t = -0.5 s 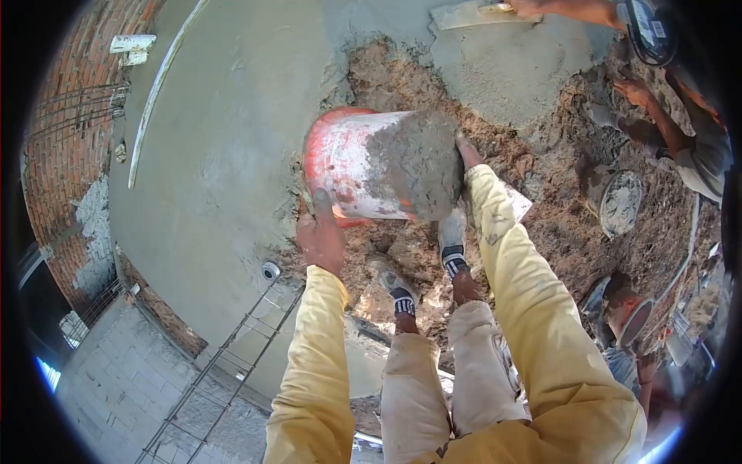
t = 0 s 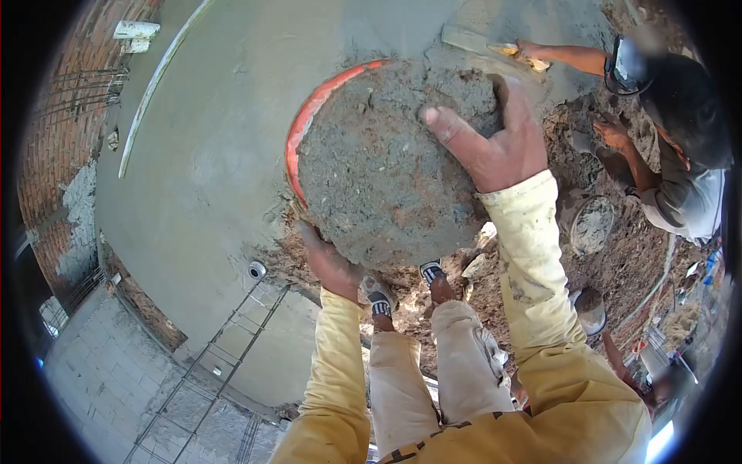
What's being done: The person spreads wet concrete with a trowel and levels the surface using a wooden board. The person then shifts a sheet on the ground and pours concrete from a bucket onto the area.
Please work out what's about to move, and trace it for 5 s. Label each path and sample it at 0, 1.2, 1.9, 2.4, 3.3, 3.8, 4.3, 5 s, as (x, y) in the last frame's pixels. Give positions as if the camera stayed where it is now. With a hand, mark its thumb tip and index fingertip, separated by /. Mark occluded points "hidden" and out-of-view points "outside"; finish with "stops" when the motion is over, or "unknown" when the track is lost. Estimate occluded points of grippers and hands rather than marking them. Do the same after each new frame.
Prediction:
red and white plastic bucket: (392, 162) (284, 273) (391, 238) (575, 304) stops
pointed metal trowel: hidden (473, 272) (473, 272) (473, 272) (475, 268) (477, 274) (537, 350) (508, 387)
muddy white rectangular sheet: (464, 258) (464, 258) (464, 258) (464, 258) (452, 276) (454, 266) (476, 289) (457, 277)
left hand: (302, 213)/(324, 200) (278, 300)/(283, 307) (447, 361)/(434, 337) (535, 398)/(532, 364) (502, 223)/(508, 210) (495, 225)/(498, 210) (519, 251)/(515, 248) (395, 327)/(381, 313)
right hand: (425, 116)/(476, 78) (500, 367)/(499, 368) (423, 430)/(421, 429) (447, 414)/(446, 413) (473, 290)/(473, 282) (475, 295)/(473, 286) (521, 369)/(526, 364) (497, 405)/(500, 404)

